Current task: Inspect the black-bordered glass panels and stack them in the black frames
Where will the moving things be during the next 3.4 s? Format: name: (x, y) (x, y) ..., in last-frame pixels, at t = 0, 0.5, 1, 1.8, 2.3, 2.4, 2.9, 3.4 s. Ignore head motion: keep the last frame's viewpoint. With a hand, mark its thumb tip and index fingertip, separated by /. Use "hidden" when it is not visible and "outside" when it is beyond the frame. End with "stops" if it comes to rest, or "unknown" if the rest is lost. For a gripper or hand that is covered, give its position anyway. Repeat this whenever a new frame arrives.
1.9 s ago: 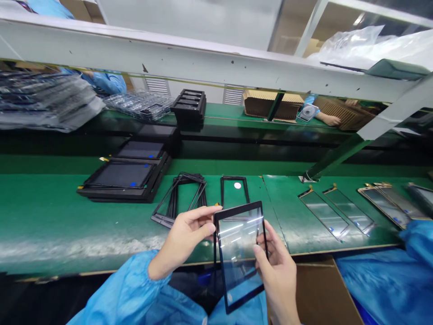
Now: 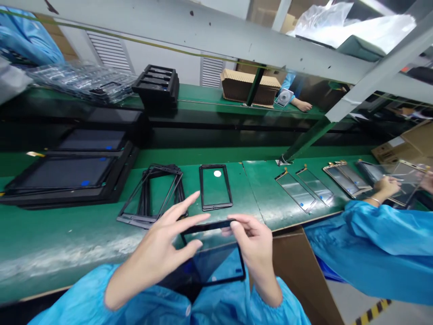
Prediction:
black-bordered glass panel: (214, 254) (205, 245) (205, 247) (209, 255) (206, 265) (208, 264) (215, 263) (214, 242)
black plastic frame: (214, 254) (205, 245) (205, 247) (209, 255) (206, 265) (208, 264) (215, 263) (214, 242)
left hand: (201, 239)/(210, 215) (187, 226)/(186, 211) (186, 224)/(179, 212) (205, 234)/(215, 227) (204, 229)/(210, 228) (205, 229)/(210, 227) (211, 253)/(222, 224) (190, 220)/(189, 203)
right hand: (227, 220)/(225, 216) (247, 221)/(239, 233) (249, 221)/(242, 234) (234, 233)/(229, 226) (244, 222)/(232, 227) (242, 222)/(231, 231) (219, 235)/(216, 235) (251, 227)/(250, 220)

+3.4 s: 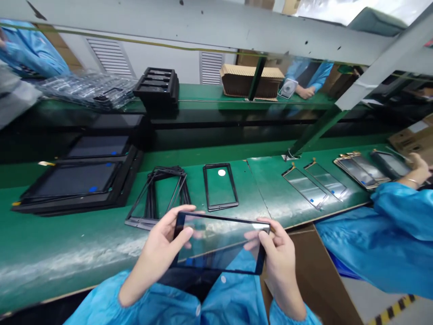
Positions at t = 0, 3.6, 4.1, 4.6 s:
black-bordered glass panel: (221, 244) (71, 194) hidden hidden
black plastic frame: (221, 244) (71, 194) hidden hidden
black foam sheet: hidden hidden (6, 181) (51, 173)

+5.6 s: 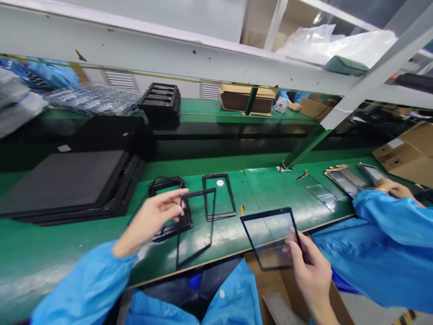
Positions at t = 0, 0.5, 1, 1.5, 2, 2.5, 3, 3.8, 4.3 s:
black-bordered glass panel: (273, 238) (222, 263) (217, 256) (216, 255) (213, 253) (216, 269) (219, 267) (217, 254) (213, 261)
black plastic frame: (196, 226) (213, 242) (221, 251) (221, 254) (220, 253) (217, 273) (222, 269) (215, 259) (219, 266)
left hand: (184, 209)/(186, 192) (192, 226)/(195, 210) (196, 231)/(198, 214) (197, 230)/(198, 211) (199, 229)/(199, 215) (198, 242)/(200, 227) (213, 253)/(223, 226) (190, 231)/(187, 219) (206, 238)/(212, 239)
right hand: (290, 243)/(289, 229) (235, 248)/(239, 227) (235, 248)/(243, 227) (233, 248)/(242, 228) (236, 248)/(243, 227) (241, 229)/(237, 226) (230, 239)/(224, 233) (255, 237)/(249, 232) (252, 244)/(250, 239)

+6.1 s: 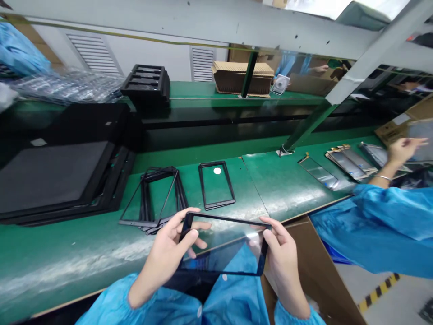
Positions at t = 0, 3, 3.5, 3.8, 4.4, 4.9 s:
black-bordered glass panel: (224, 245) (33, 180) stops
black plastic frame: (224, 245) (33, 180) stops
black-bordered glass panel: (319, 173) (291, 201) (248, 240) (217, 256) (218, 255) (209, 250)
black plastic frame: (150, 197) hidden (213, 227) (212, 227) (213, 230) (220, 238)
right hand: (264, 226)/(260, 219) (276, 212)/(281, 200) (270, 230)/(273, 212) (244, 232)/(245, 219) (242, 233)/(243, 220) (238, 238)/(242, 221)

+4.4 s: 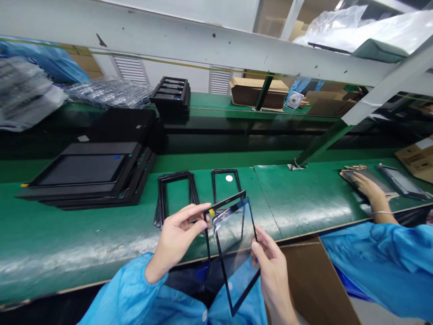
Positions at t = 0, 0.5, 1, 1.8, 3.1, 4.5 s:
black-bordered glass panel: (239, 253) (234, 246) (233, 245) (232, 262) (226, 249) (226, 265)
black plastic frame: (226, 233) (231, 243) (231, 244) (232, 262) (226, 249) (226, 265)
left hand: (209, 221)/(210, 206) (211, 223)/(211, 206) (212, 221)/(210, 204) (213, 235)/(213, 220) (204, 225)/(197, 212) (221, 231)/(225, 230)
right hand: (253, 240)/(254, 228) (249, 245)/(253, 229) (248, 244)/(252, 228) (258, 222)/(254, 219) (269, 226)/(260, 243) (260, 227)/(248, 235)

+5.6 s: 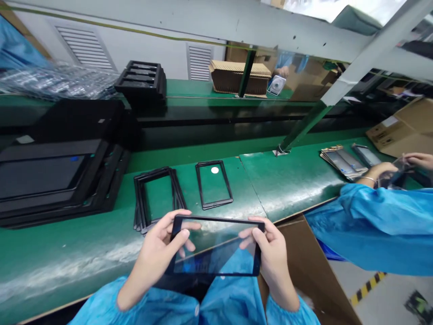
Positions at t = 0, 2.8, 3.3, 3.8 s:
bunch of white foam sleeves: hidden (296, 271) (293, 271) (334, 268)
right hand: (252, 225)/(248, 219) (298, 262)/(302, 264) (296, 263)/(299, 265) (338, 285)/(338, 276)

